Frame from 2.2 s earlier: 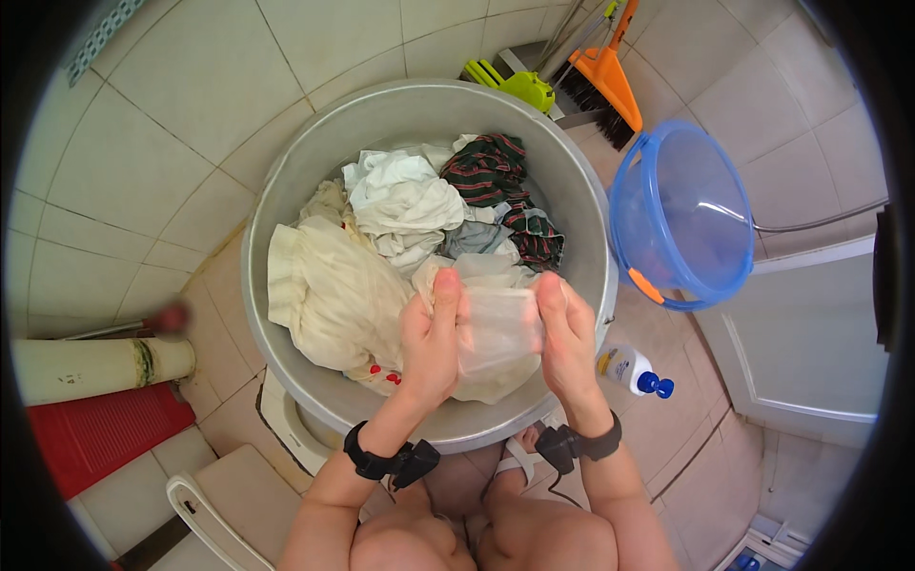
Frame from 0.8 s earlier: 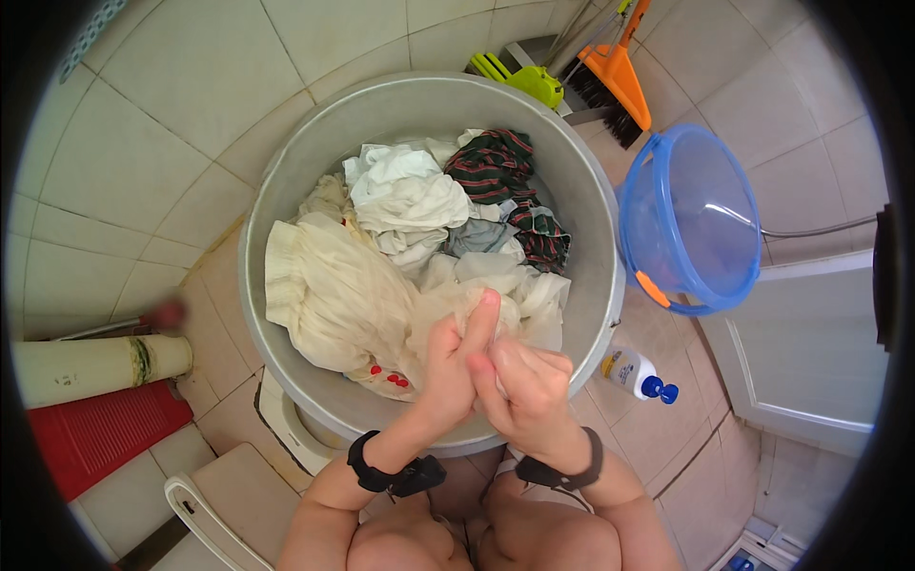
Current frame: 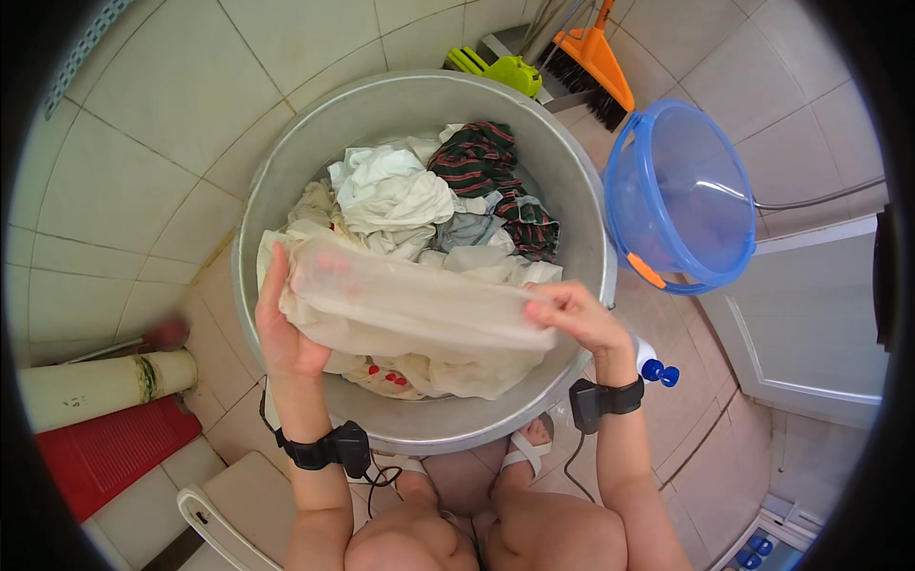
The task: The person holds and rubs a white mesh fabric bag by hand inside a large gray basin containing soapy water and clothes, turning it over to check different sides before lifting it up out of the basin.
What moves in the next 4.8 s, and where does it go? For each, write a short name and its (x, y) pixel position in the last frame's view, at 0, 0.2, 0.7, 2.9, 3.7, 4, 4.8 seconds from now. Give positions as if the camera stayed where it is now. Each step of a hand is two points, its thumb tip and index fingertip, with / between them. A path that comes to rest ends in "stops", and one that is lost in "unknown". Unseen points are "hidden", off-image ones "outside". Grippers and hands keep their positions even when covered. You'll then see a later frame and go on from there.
white sheer mesh fabric: (429, 311) (443, 306) (487, 319) (487, 303) (484, 303) (486, 296) (487, 304)
left hand: (287, 257)/(312, 239) (292, 249)/(316, 237) (454, 286)/(470, 292) (448, 281)/(460, 289) (463, 281)/(469, 291) (462, 278)/(468, 290) (453, 285)/(465, 289)
right hand: (529, 310)/(536, 320) (593, 263)/(570, 270) (538, 271)/(527, 285) (455, 281)/(464, 304) (456, 293)/(462, 316) (455, 282)/(463, 301) (442, 304)/(450, 324)

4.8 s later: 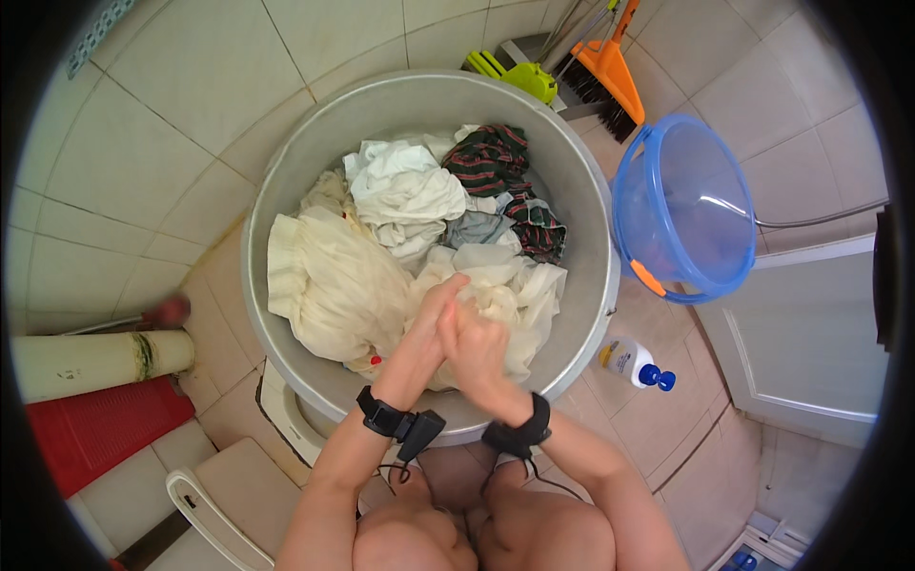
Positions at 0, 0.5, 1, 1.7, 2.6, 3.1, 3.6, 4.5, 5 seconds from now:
white sheer mesh fabric: (497, 300) (493, 310) (488, 319) (453, 311) (470, 302) (511, 337) (549, 340) (459, 324) (502, 315)
left hand: (465, 279)/(476, 283) (426, 251)/(453, 266) (424, 257)/(443, 281) (379, 252)/(400, 258) (332, 251)/(366, 242) (505, 369)/(529, 332) (527, 395)/(543, 346) (345, 268)/(357, 274) (337, 285)/(328, 299)
right hand: (455, 295)/(461, 316) (569, 263)/(551, 289) (554, 292)/(543, 299) (517, 324)/(523, 327) (597, 286)/(580, 276) (604, 324)/(587, 318) (607, 325)/(596, 318) (565, 306)/(568, 309) (648, 270)/(644, 275)

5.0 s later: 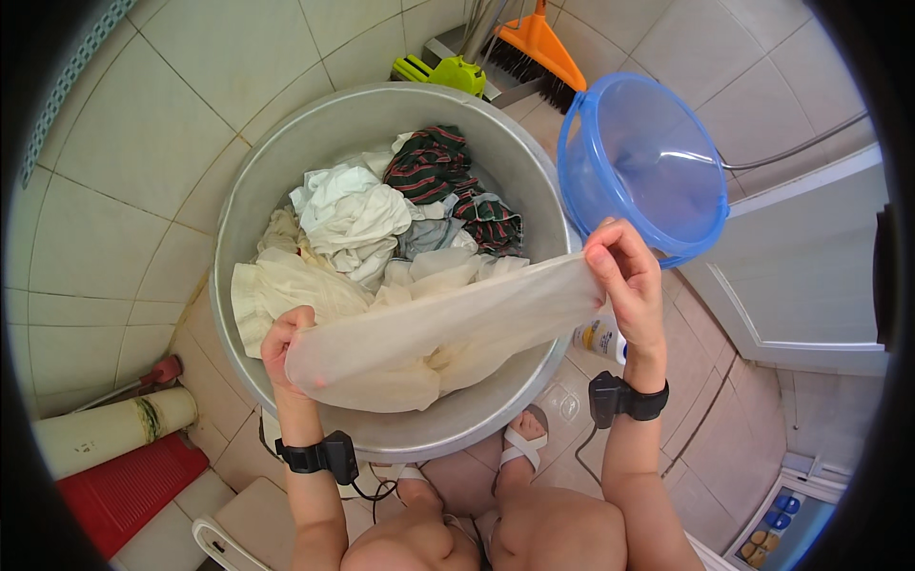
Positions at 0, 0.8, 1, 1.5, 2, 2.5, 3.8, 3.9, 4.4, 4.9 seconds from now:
white sheer mesh fabric: (443, 328) (422, 309) (414, 317) (438, 309) (447, 320) (458, 317) (551, 310) (548, 310) (554, 307) (556, 305)
left hand: (292, 326)/(287, 341) (315, 301)/(321, 279) (321, 300)/(336, 283) (345, 301)/(364, 289) (393, 355)/(405, 328) (467, 328)/(470, 278) (563, 287)/(605, 296) (565, 290)/(598, 298) (598, 321)/(611, 295) (589, 314)/(611, 295)
right hand: (592, 251)/(590, 256) (515, 216)/(518, 207) (466, 291)/(472, 266) (395, 423)/(386, 404) (394, 472)/(378, 458) (443, 452)/(436, 441) (617, 359)/(614, 347) (613, 358)/(611, 347) stops

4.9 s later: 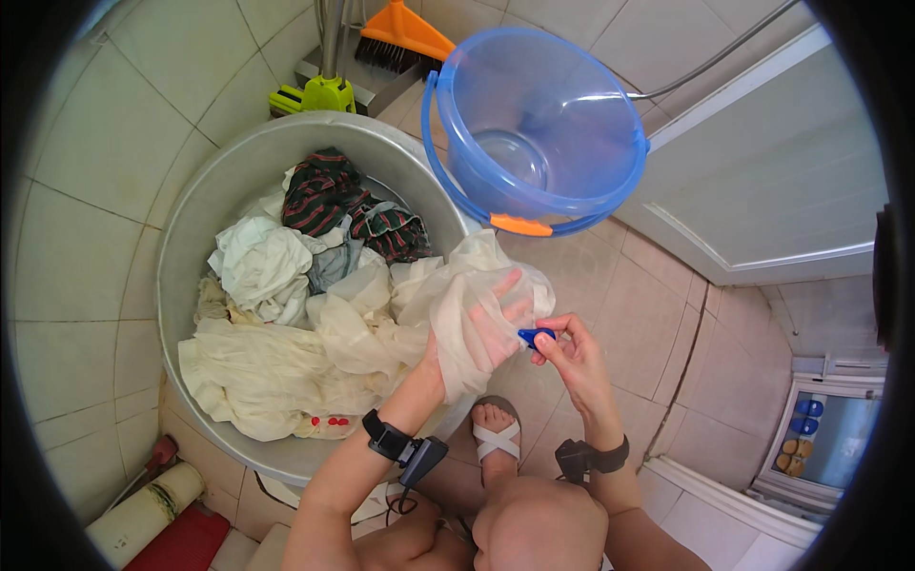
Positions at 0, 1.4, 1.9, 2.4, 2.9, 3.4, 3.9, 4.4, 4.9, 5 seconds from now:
white sheer mesh fabric: (460, 307) (347, 328) (353, 349) (336, 352) (306, 352) (329, 378) (336, 353) (363, 345) (361, 336) (359, 354)
left hand: (494, 309)/(525, 276) (320, 323)/(341, 273) (384, 333)/(356, 281) (344, 343)/(300, 301) (258, 357)/(271, 303) (240, 337)/(245, 313) (275, 298)/(296, 321) (332, 299)/(354, 308) (317, 307)/(333, 322) (303, 296)/(324, 317)
right hand: (541, 337)/(540, 328) (309, 402)/(285, 342) (333, 321)/(323, 267) (313, 344)/(312, 280) (366, 318)/(351, 288) (366, 326)/(348, 345) (351, 286)/(363, 308) (317, 307)/(342, 328) (313, 326)/(329, 328) (335, 286)/(343, 286)

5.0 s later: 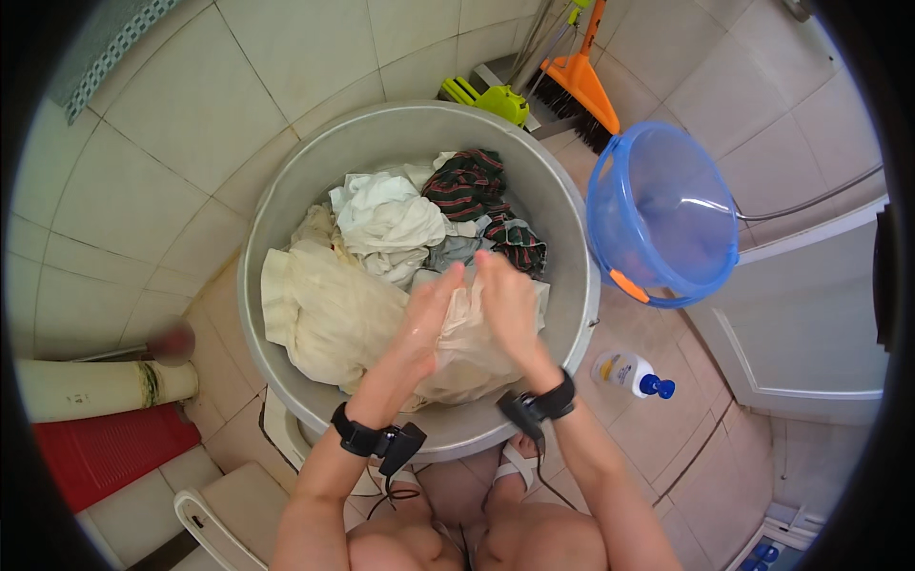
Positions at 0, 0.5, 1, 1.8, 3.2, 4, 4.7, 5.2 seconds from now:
white sheer mesh fabric: (475, 334) (471, 320) (481, 313) (483, 318) (468, 323) stops
left hand: (452, 262)/(463, 289) (437, 270)/(446, 295) (450, 274)/(470, 281) (451, 277)/(464, 288) (446, 278)/(456, 295) (426, 257)/(449, 271) (442, 275)/(464, 275) (360, 259)/(380, 272)
right hand: (480, 268)/(480, 272) (523, 268)/(513, 274) (443, 313)/(455, 326) (437, 332)/(440, 321) (440, 287)/(449, 303) (505, 281)/(485, 282) (529, 233)/(506, 263) (605, 270)/(562, 298)

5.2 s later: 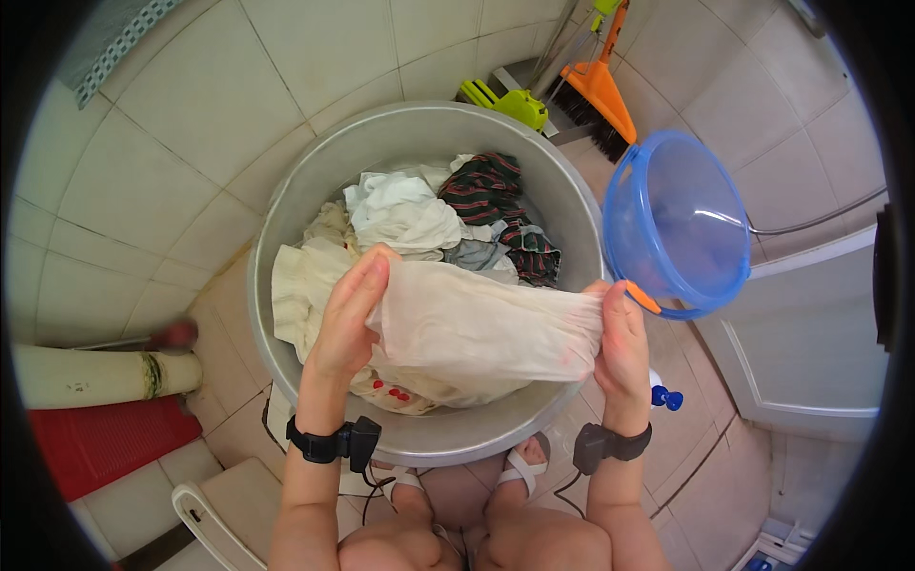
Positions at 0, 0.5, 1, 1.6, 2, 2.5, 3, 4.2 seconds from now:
white sheer mesh fabric: (483, 328) (473, 335) (396, 324) (391, 272) (385, 270) (461, 282) (470, 241) (454, 295)
left hand: (377, 260)/(397, 274) (400, 280)/(389, 275) (257, 230)/(262, 217) (294, 132)/(327, 128) (313, 154)/(332, 159) (413, 246)/(403, 255) (447, 196)/(448, 239) (431, 327)/(459, 347)
right hand: (622, 281)/(578, 307) (608, 292)/(555, 312) (510, 337)/(513, 350) (452, 319)/(454, 294) (449, 306)/(447, 278) (536, 255)/(526, 257) (541, 203)/(506, 241) (452, 313)/(463, 356)

